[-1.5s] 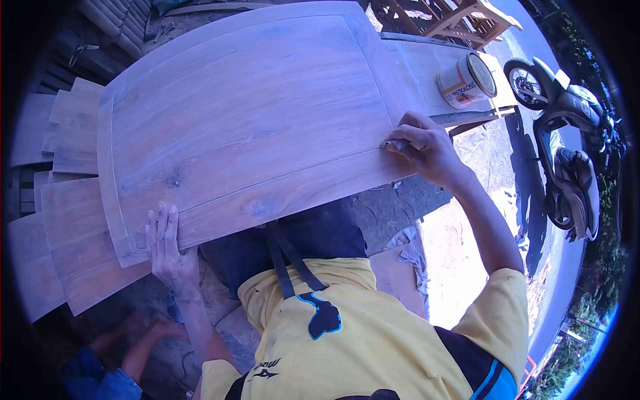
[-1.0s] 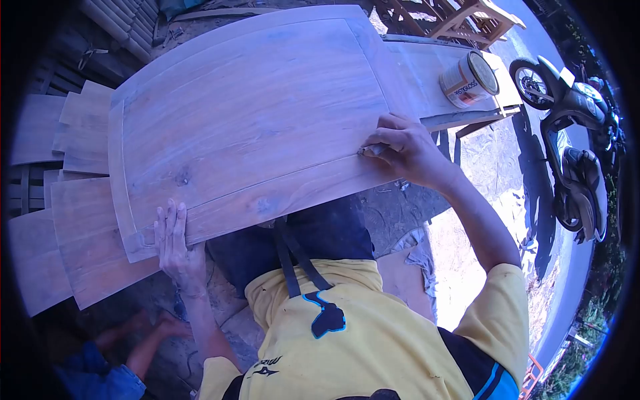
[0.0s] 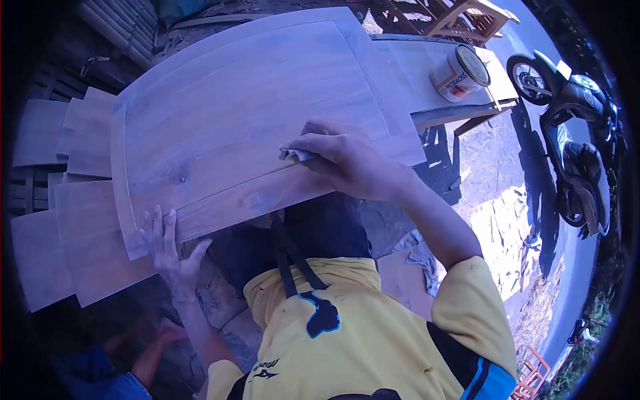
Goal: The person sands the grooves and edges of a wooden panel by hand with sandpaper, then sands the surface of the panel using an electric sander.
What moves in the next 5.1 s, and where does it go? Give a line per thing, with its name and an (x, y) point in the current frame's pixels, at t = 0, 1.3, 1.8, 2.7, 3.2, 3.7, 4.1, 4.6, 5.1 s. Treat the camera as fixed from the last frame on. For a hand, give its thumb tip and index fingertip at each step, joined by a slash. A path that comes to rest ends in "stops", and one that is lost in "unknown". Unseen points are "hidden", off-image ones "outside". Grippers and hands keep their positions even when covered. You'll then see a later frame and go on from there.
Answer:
folded piece of sandpaper: (297, 155) (188, 210) (150, 229) (137, 234) (174, 216) (333, 159) (381, 146) (391, 140) (323, 160)
left hand: (196, 235)/(169, 211) (173, 245)/(122, 224) (172, 247)/(121, 228) (167, 248)/(115, 235) (177, 249)/(119, 229) (173, 250)/(120, 228) stops
right hand: (300, 166)/(291, 156) (192, 211)/(183, 208) (156, 225)/(150, 224) (145, 232)/(140, 230) (181, 216)/(172, 211) (342, 164)/(330, 152) (393, 153)/(381, 138) (395, 142)/(388, 129) (336, 169)/(323, 153)

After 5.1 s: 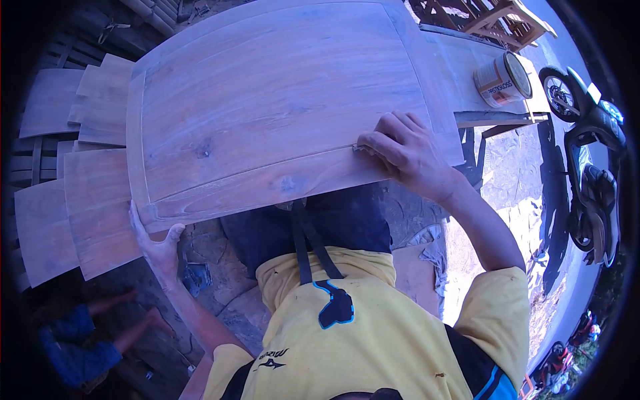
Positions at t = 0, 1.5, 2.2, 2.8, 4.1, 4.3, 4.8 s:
folded piece of sandpaper: (362, 148) (154, 207) (486, 124) (441, 122) (385, 4) (400, 26) (439, 113)
left hand: (184, 224)/(132, 201) (179, 225)/(126, 210) (171, 220)/(129, 201) (300, 9)/outside stops
right hand: (375, 159)/(364, 141) (157, 205)/(152, 203) (484, 128)/(484, 122) (439, 119)/(443, 118) (388, 6)/(394, 10) (400, 21)/(405, 26) (437, 105)/(439, 107)

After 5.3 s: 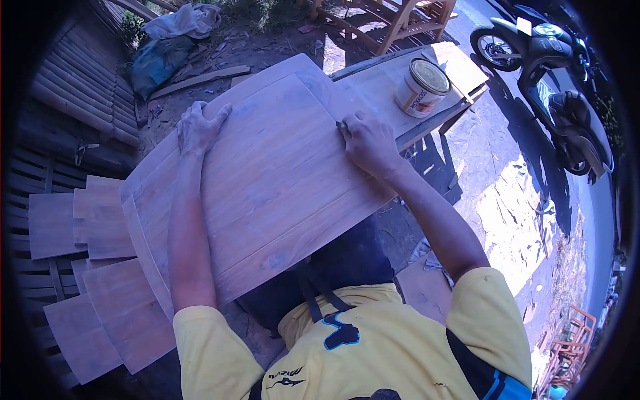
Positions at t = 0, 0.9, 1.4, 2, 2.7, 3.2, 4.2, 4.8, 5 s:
folded piece of sandpaper: (343, 128) (329, 194) (398, 169) (383, 165) (371, 158) (355, 143) (324, 103) (387, 173) (371, 180)
left hand: (230, 107)/(203, 106) (325, 209)/(320, 189) (260, 200)/(245, 176) (209, 120)/(192, 110) (210, 120)/(190, 110) (211, 120)/(191, 111) (210, 120)/(192, 112) (192, 164)/(174, 147) (147, 248)/(132, 237)
right hand: (342, 128)/(348, 130) (363, 188)/(352, 153) (393, 174)/(396, 162) (374, 168)/(379, 166) (368, 161)/(374, 162) (356, 148)/(358, 143) (328, 111)/(329, 111) (387, 175)/(379, 157) (376, 181)/(371, 171)

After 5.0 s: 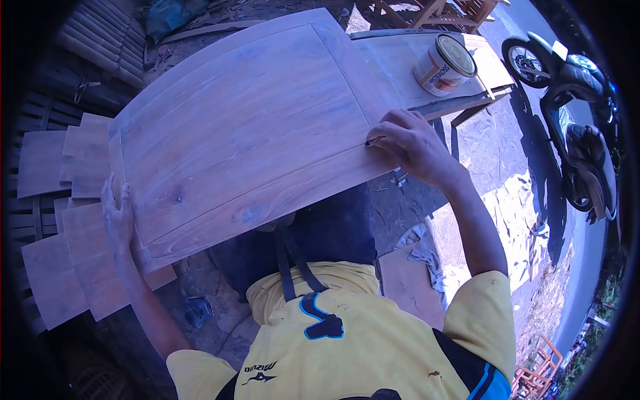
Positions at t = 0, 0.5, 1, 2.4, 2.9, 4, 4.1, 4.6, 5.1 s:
large framed wooden panel: (248, 130) (248, 130) (248, 130) (248, 130) (248, 130) (248, 130) (230, 123) (234, 129) (236, 165)
folded piece of sandpaper: (373, 143) (321, 161) (314, 164) (186, 224) (152, 225) (429, 125) (421, 133) (415, 161) (392, 241)
left hand: (124, 186)/(111, 174) (130, 257)/(134, 246) (132, 256)/(134, 244) (131, 253)/(131, 236) (172, 245)/(155, 234) (108, 194)/(100, 196) (112, 173)/(108, 179) (114, 157)/(123, 158) (91, 175)/(100, 190)
right hand: (379, 146)/(374, 133) (340, 169)/(318, 156) (320, 165)/(310, 161) (187, 222)/(185, 220) (141, 206)/(141, 203) (429, 106)/(427, 108) (421, 119)/(420, 126) (404, 158)/(404, 161) (387, 234)/(388, 232)

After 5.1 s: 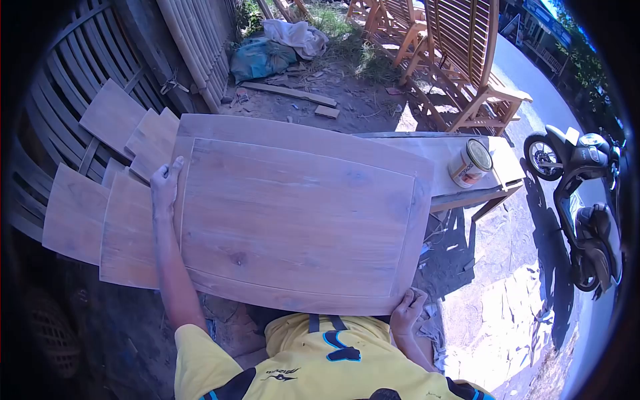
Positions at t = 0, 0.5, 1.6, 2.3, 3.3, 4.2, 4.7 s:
large framed wooden panel: (298, 212) (298, 231) (296, 235) (296, 234) (292, 233) (296, 229) (296, 228)
folded piece of sandpaper: (413, 297) (439, 233) (356, 179) (372, 183) (316, 171) (433, 199) (385, 185)
left hand: (180, 157)/(180, 175) (185, 162)/(182, 184) (189, 151)/(183, 165) stops
right hand: (411, 290)/(411, 290) (435, 234)/(439, 222) (367, 191)/(358, 175) (381, 191)/(375, 179) (325, 179)/(319, 167) (435, 202)/(434, 193) (394, 196)/(387, 181)

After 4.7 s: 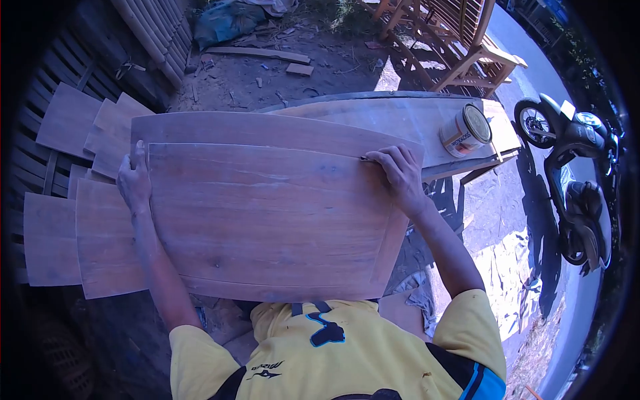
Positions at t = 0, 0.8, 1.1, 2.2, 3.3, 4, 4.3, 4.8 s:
large framed wooden panel: (270, 205) (263, 202) (255, 201) (234, 205) (224, 211) (245, 200) (249, 198) (263, 204)
folded piece of sandpaper: (367, 158) (290, 151) (292, 151) (267, 148) (174, 143) (182, 146) (305, 151) (210, 144)
left hand: (140, 142)/(139, 161) (143, 142)/(137, 159) (144, 142)/(140, 160) (139, 145)/(138, 162) (131, 152)/(139, 164) stops
right hand: (378, 170)/(370, 155) (312, 161)/(297, 147) (307, 161)/(292, 146) (281, 156)/(267, 145) (181, 150)/(175, 144) (192, 147)/(185, 142) (318, 155)/(308, 146) (221, 148)/(215, 141)

